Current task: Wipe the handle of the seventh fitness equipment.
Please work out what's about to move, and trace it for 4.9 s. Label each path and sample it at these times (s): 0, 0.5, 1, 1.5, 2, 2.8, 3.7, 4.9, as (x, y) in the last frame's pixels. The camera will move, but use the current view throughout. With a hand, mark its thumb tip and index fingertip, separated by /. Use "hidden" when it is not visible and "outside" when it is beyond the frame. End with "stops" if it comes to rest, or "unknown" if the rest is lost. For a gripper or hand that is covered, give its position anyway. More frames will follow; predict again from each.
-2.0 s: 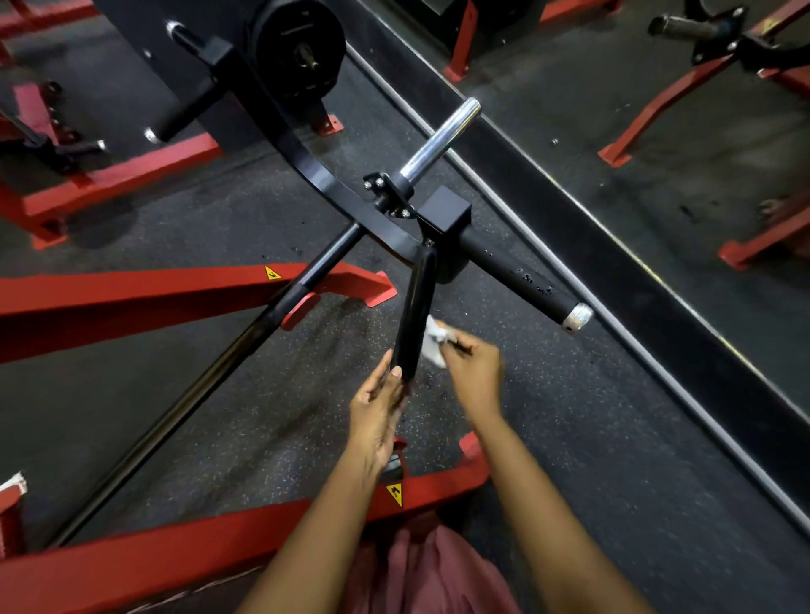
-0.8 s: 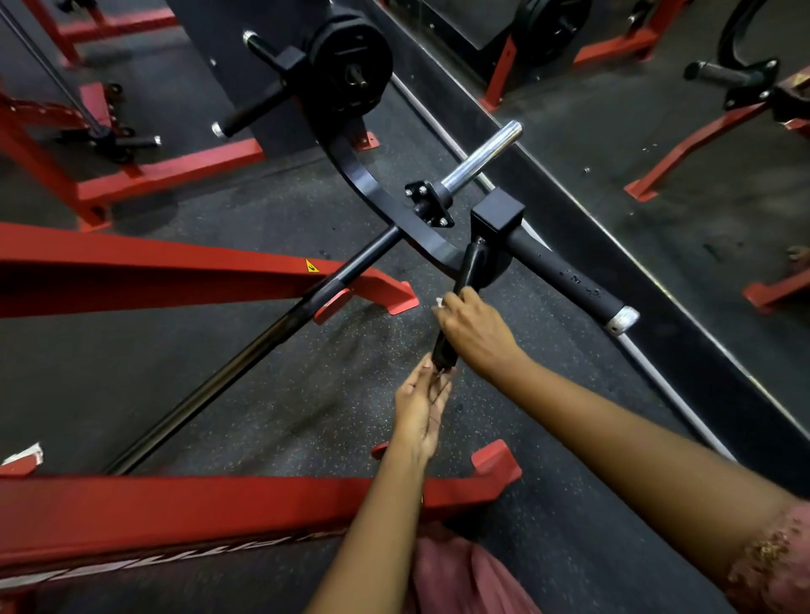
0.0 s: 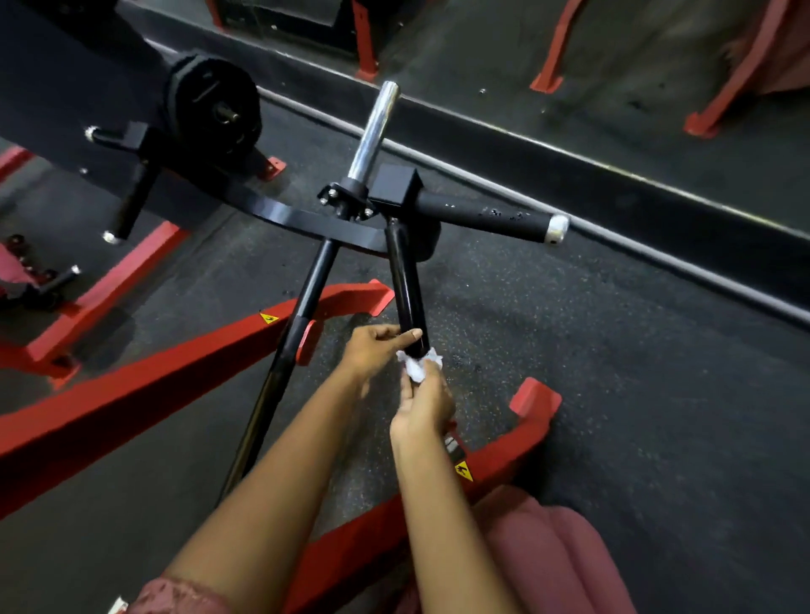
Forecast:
white cleaning wipe: hidden hidden (436, 357) (506, 221) (443, 197) (441, 195) (527, 212) (497, 209)
left hand: (417, 335)/(418, 337) (418, 339)/(417, 339) (411, 331)/(398, 312) (447, 218)/(432, 147) (421, 229)/(409, 171) (417, 228)/(418, 173) (424, 245)/(436, 193) (421, 260)/(388, 242)

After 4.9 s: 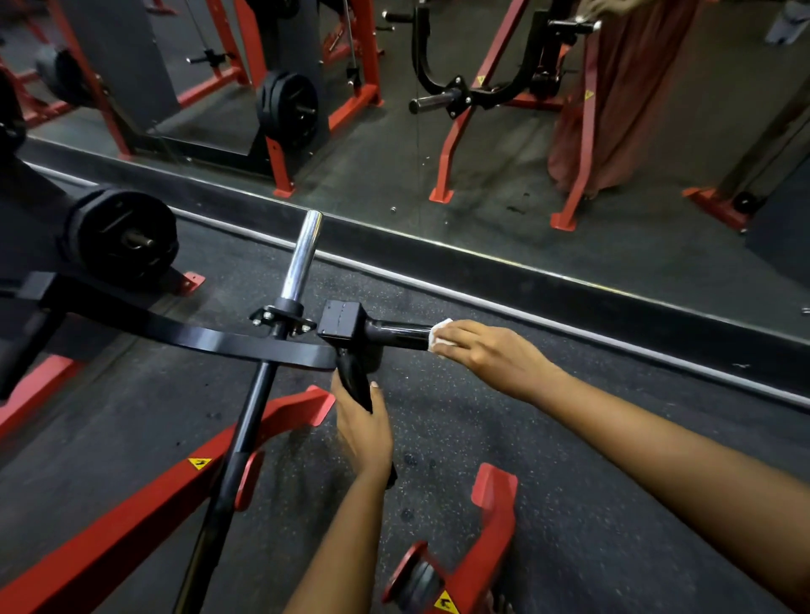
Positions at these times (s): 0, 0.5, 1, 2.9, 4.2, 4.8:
white cleaning wipe: (439, 334) (403, 341) (379, 336) (442, 363) (482, 389) (529, 566)
left hand: (373, 384)/(338, 370) (374, 384)/(331, 363) (378, 397)/(337, 370) (377, 400)/(337, 371) (377, 398)/(337, 371) (413, 562)/(390, 503)
right hand: (456, 347)/(439, 346) (418, 361)/(422, 366) (396, 364)/(401, 365) (444, 361)/(455, 353) (478, 404)/(481, 390) (536, 587)/(535, 550)

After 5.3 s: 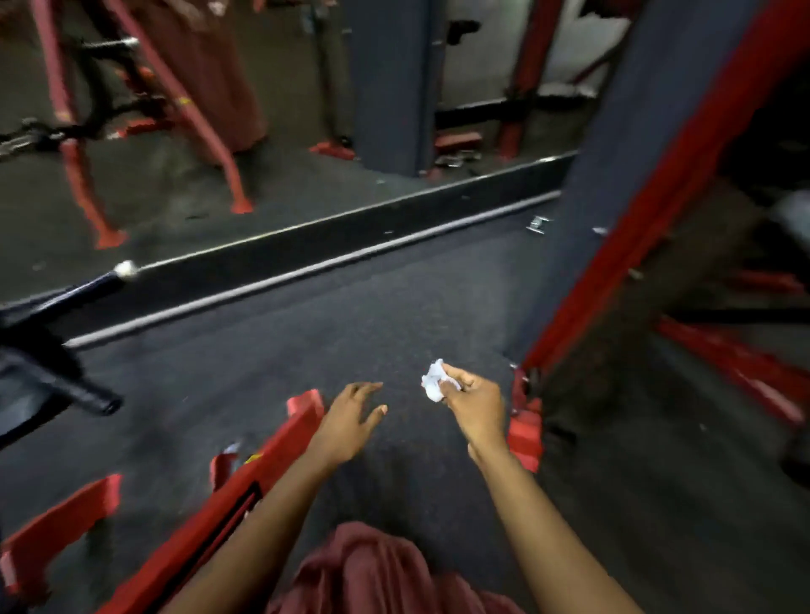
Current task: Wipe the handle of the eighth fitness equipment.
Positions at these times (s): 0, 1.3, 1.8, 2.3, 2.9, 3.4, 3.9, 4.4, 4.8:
white cleaning wipe: (437, 380) outside outside outside outside outside outside outside outside
left hand: (390, 404)/(386, 378) outside outside outside outside outside outside outside outside
right hand: (450, 386)/(445, 368) outside outside outside outside outside outside outside outside

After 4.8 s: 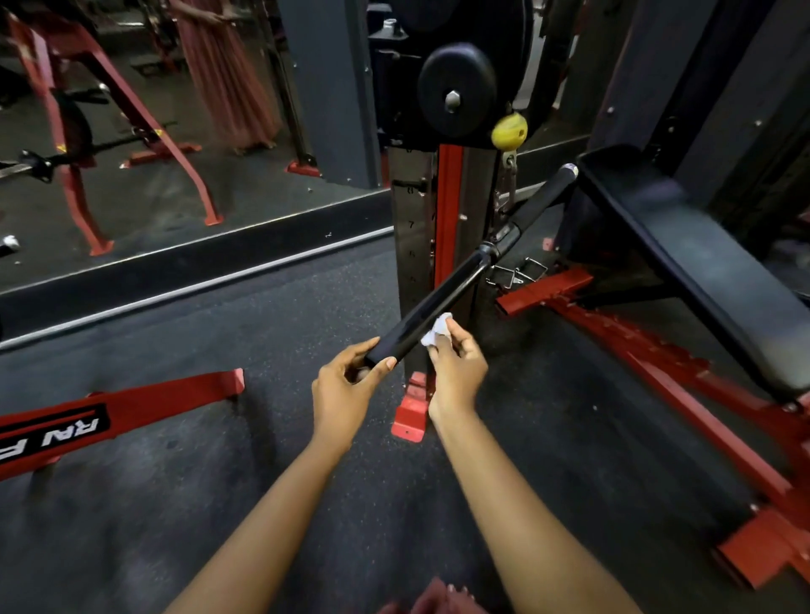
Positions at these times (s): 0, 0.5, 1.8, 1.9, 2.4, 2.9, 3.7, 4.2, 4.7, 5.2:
white cleaning wipe: (438, 330) (432, 276) (364, 348) (382, 323) (353, 358) (330, 377) (387, 355) (424, 352) (554, 276) (545, 228)
black straight cable bar: (499, 243) (488, 245) (480, 246) (480, 246) (477, 254) (464, 261) (463, 264) (472, 261) stops
left hand: (389, 360)/(378, 337) (372, 361)/(372, 359) (376, 381)/(357, 355) (375, 380)/(354, 354) (363, 381)/(348, 357) (312, 366)/(337, 368) (339, 376)/(356, 376) (367, 349)/(362, 341) (493, 287)/(455, 251) (486, 273)/(450, 273)
right hand: (432, 338)/(440, 323) (443, 285)/(427, 268) (374, 353)/(356, 337) (399, 321)/(378, 310) (382, 353)/(357, 339) (349, 392)/(325, 365) (410, 376)/(386, 349) (435, 361)/(426, 329) (560, 284)/(553, 257) (551, 235)/(536, 217)

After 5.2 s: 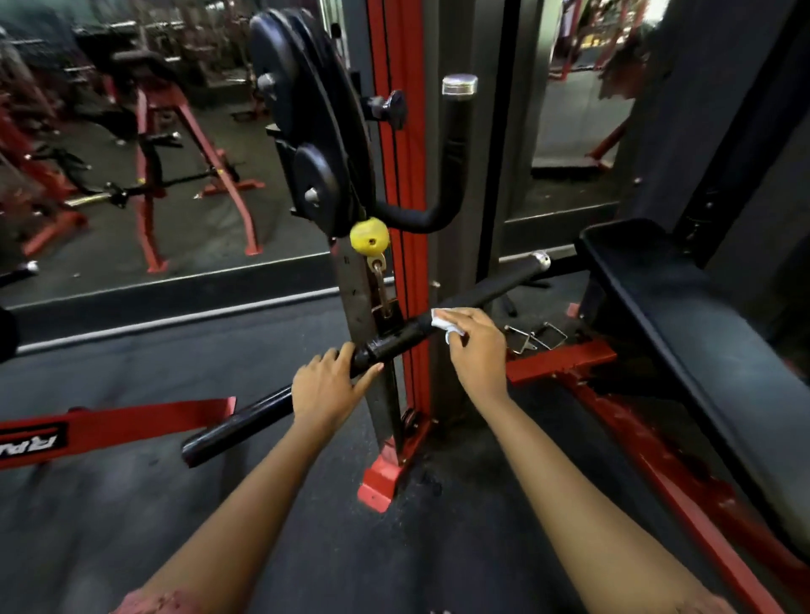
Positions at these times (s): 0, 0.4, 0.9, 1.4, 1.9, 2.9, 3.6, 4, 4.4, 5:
white cleaning wipe: (445, 324) (434, 314) (439, 307) (437, 309) (463, 296) (496, 283) (506, 289) (450, 303) (495, 289) (523, 319)
black straight cable bar: (390, 346) (393, 338) (403, 335) (403, 334) (413, 324) (411, 326) (420, 323) (411, 326) (402, 325) (410, 324)
left hand: (379, 364)/(349, 356) (396, 352)/(366, 327) (403, 347)/(375, 330) (407, 344)/(377, 331) (422, 332)/(419, 290) (411, 348)/(407, 312) (426, 342)/(421, 309) (414, 344)/(415, 308) (407, 345)/(413, 312) (450, 329)/(450, 298)
right hand: (452, 332)/(437, 311) (444, 320)/(429, 299) (449, 324)/(432, 304) (452, 322)/(436, 303) (471, 302)/(459, 283) (499, 285)/(493, 278) (521, 298)/(518, 278) (461, 314)/(448, 297) (497, 286)/(482, 283) (531, 327)/(527, 306)

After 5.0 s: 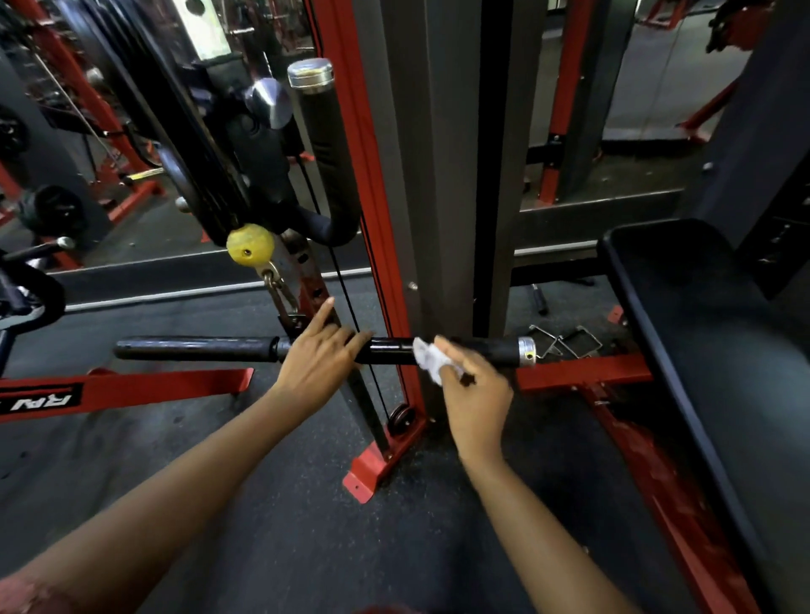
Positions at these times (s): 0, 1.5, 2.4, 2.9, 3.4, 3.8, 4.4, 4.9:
white cleaning wipe: (433, 360) (476, 308) (446, 306) (521, 310) (507, 322) (500, 300) (386, 108) (364, 203)
black straight cable bar: (310, 349) (319, 353) (305, 355) (298, 359) (279, 366) (272, 367) (289, 372) (289, 372)
left hand: (359, 358)/(366, 321) (446, 321)/(448, 292) (429, 330)/(433, 300) (491, 327)/(482, 294) (490, 324)/(487, 298) (460, 292)/(456, 268) (312, 115)/(293, 92) (348, 103)/(298, 95)
right hand: (442, 371)/(440, 345) (484, 322)/(473, 294) (457, 302)/(448, 294) (529, 316)/(521, 293) (513, 326)/(511, 301) (507, 296)/(504, 272) (392, 108)/(389, 68) (369, 217)/(360, 188)

